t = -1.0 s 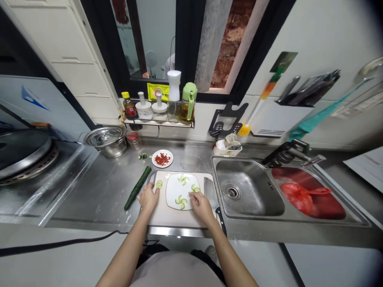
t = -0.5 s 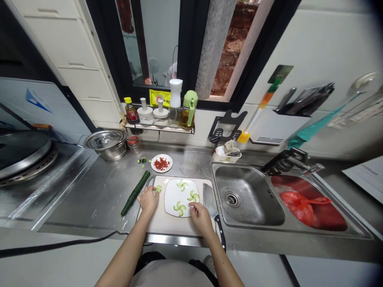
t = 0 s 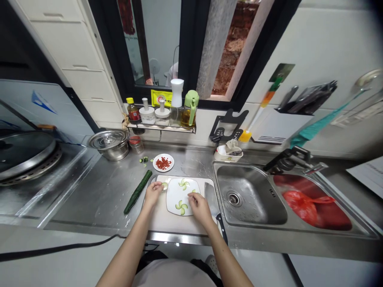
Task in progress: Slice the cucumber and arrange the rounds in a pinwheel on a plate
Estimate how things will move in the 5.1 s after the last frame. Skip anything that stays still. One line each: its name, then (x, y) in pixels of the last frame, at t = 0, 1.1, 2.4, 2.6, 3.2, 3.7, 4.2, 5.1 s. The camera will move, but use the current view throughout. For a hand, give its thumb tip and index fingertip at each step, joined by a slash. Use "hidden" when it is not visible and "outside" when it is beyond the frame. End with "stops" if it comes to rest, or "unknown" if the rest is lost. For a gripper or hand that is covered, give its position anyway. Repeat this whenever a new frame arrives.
thin cucumber slice: (164, 186) (180, 189) (176, 189) (174, 190) (173, 191) (171, 193) stops
left hand: (165, 184)/(161, 184) (178, 187)/(179, 188) (173, 185)/(173, 187) (173, 185)/(172, 183) (171, 191)/(169, 184) (168, 191)/(168, 184) (168, 190)/(171, 186) (170, 191)/(171, 190)
right hand: (191, 198)/(187, 196) (183, 186)/(182, 189) (180, 187)/(180, 190) (178, 188)/(177, 191) (175, 192)/(175, 195) (175, 192)/(174, 195) (175, 192)/(175, 194) (175, 197)/(173, 195)

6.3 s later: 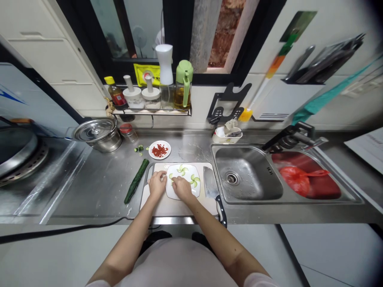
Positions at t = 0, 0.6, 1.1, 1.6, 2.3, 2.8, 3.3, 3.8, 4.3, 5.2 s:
thin cucumber slice: hidden (159, 175) (159, 176) (165, 177) (177, 180) (177, 180) (178, 185) (175, 183) (176, 185) (171, 177)
left hand: (165, 177)/(166, 174) (155, 181)/(153, 177) (159, 177)/(157, 174) (165, 174)/(163, 173) (176, 178)/(174, 172) (175, 181)/(177, 174) (176, 185)/(179, 181) (172, 179)/(175, 181) (174, 183)/(172, 174) (171, 182)/(169, 175)
right hand: (174, 182)/(173, 181) (197, 192)/(193, 190) (195, 193)/(191, 193) (195, 188)/(192, 187) (179, 177)/(179, 178) (179, 178)/(180, 180) (178, 182)/(178, 184) (177, 179)/(177, 180) (177, 181)/(177, 183) (174, 179)/(175, 178)

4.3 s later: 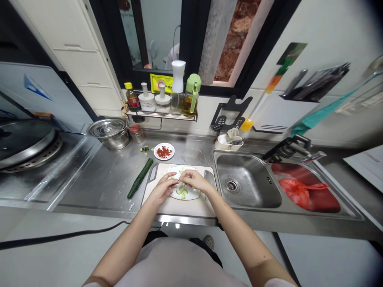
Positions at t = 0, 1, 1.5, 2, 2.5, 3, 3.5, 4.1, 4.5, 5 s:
thin cucumber slice: (179, 183) (174, 176) stops
left hand: (178, 180)/(176, 173) (173, 181)/(172, 174) (171, 180)/(171, 174) (171, 179)/(171, 174) (171, 179)/(171, 177) (172, 177)/(170, 176) (170, 178)/(169, 177) (172, 178)/(169, 177) (172, 178)/(168, 173) (173, 177)/(173, 175)
right hand: (180, 179)/(181, 180) (176, 179)/(177, 178) (175, 178)/(177, 178) (176, 176)/(176, 177) (177, 176)/(177, 176) (179, 177)/(179, 177) (176, 176)/(176, 177) (176, 174)/(177, 174) stops

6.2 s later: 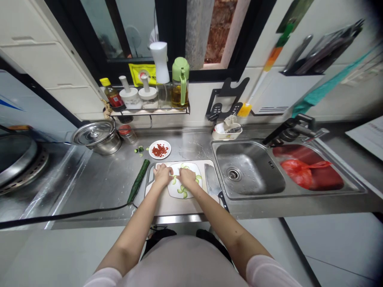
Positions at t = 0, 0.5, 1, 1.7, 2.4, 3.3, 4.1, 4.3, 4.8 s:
left hand: (172, 177)/(172, 175) (173, 177)/(172, 174) (172, 175)/(172, 174) (162, 189)/(161, 184) (167, 193)/(162, 187) stops
right hand: (177, 176)/(180, 174) (183, 171)/(184, 172) (203, 173)/(204, 175) (198, 177)/(200, 183) (176, 149)/(176, 150) (165, 144)/(165, 144) (167, 144)/(166, 145) (167, 148)/(167, 147) (168, 148)/(164, 146)

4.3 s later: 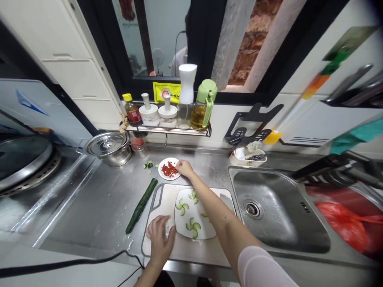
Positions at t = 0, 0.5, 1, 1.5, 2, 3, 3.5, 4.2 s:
small red chili piece: (177, 167) (176, 169) (186, 181) (191, 192) (197, 195) (195, 197) stops
left hand: (171, 226)/(168, 217) (170, 225)/(167, 217) (174, 203)/(175, 200) (189, 199)/(190, 199) (190, 198)/(191, 200) (189, 195)/(189, 193) stops
right hand: (177, 168)/(177, 168) (178, 169)/(175, 167) (190, 187)/(184, 180) (194, 198)/(188, 191) (198, 198)/(196, 194) (196, 194)/(197, 197) stops

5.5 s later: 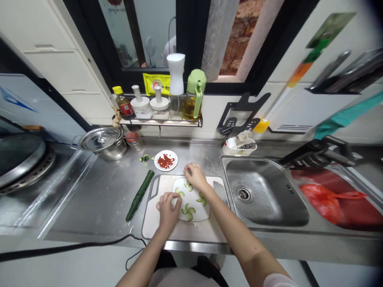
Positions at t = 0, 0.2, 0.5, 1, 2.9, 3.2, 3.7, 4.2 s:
small red chili piece: hidden hidden hidden hidden (172, 160) (176, 157) (183, 186) (196, 194)
left hand: (179, 198)/(179, 197) (178, 199)/(178, 198) (177, 200)/(177, 198) (173, 199)/(173, 197) (169, 199)/(169, 196) (172, 192)/(172, 190) (179, 186)/(180, 187) (192, 193)/(193, 194)
right hand: (186, 170)/(184, 170) (181, 160)/(179, 161) (175, 160)/(174, 161) (172, 164)/(172, 163) (172, 159)/(171, 159) (174, 157)/(174, 157) (185, 186)/(184, 188) (200, 194)/(198, 194)

